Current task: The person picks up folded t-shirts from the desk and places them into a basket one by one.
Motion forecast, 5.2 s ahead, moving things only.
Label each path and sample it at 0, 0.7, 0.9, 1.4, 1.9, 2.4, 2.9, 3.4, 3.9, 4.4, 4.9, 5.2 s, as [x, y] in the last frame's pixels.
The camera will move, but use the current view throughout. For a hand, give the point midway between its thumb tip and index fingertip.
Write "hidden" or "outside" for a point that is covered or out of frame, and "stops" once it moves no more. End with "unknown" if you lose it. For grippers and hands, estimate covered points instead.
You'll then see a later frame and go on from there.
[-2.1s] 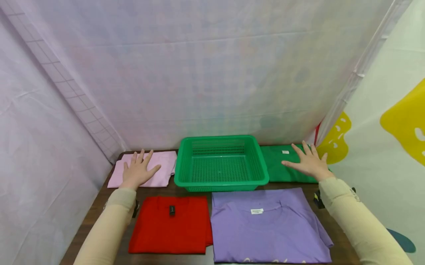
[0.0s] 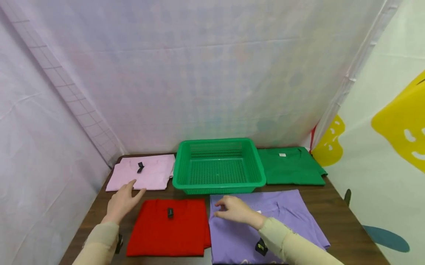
red folded t-shirt: [169, 227] [169, 227] [169, 227] [169, 227] [169, 227] [169, 227] [169, 227] [167, 227] [163, 226] [159, 225] [159, 222] [161, 217]
left hand: [149, 183] [149, 199] [149, 201] [150, 208] [151, 211] [152, 213] [151, 214] [148, 213] [144, 211] [140, 209] [138, 207] [142, 202]
right hand: [221, 207] [212, 216] [212, 219] [209, 218] [207, 216] [205, 218] [206, 212] [205, 210] [203, 210] [201, 208] [202, 204] [205, 200]

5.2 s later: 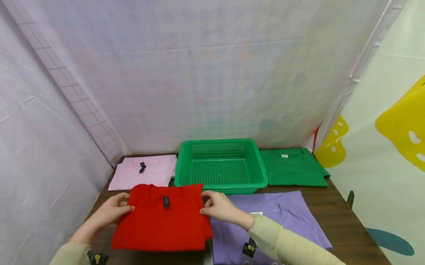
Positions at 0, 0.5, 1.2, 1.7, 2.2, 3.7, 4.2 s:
red folded t-shirt: [163, 217] [177, 206] [192, 196] [199, 191] [205, 184] [217, 162] [217, 156]
left hand: [144, 202] [157, 193] [171, 184] [178, 179] [184, 173] [193, 151] [195, 146]
right hand: [207, 201] [219, 191] [231, 181] [237, 176] [243, 170] [254, 151] [255, 146]

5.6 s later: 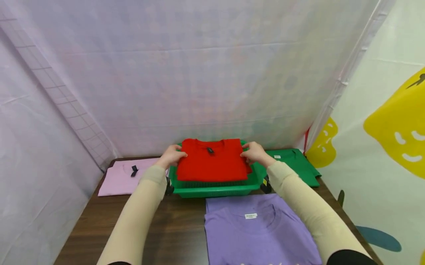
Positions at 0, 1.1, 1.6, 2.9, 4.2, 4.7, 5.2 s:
red folded t-shirt: [212, 160] [214, 167] [214, 169] [215, 171] stops
left hand: [191, 151] [195, 156] [197, 157] [200, 160] [200, 163] [199, 163] [197, 164]
right hand: [247, 150] [245, 155] [243, 156] [243, 160] [242, 162] [241, 163] [239, 166]

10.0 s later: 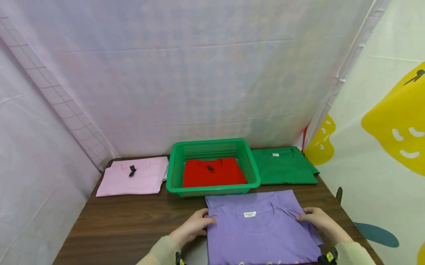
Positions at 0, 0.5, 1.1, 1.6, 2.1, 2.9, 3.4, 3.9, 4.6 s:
purple folded t-shirt: [260, 229] [259, 229] [255, 230] [248, 231] [240, 232] [228, 234] [224, 234] stops
left hand: [221, 214] [219, 215] [214, 216] [207, 218] [201, 220] [188, 222] [184, 223] stops

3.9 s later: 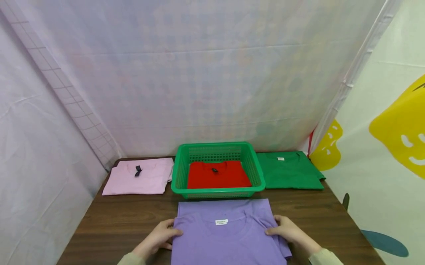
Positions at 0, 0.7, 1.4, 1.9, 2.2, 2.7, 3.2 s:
purple folded t-shirt: [228, 236] [227, 237] [227, 236] [227, 235] [226, 234] [225, 231] [223, 221]
left hand: [187, 225] [188, 226] [186, 225] [182, 224] [180, 222] [177, 219] [176, 208]
right hand: [272, 224] [273, 222] [275, 223] [275, 223] [276, 222] [276, 218] [275, 206]

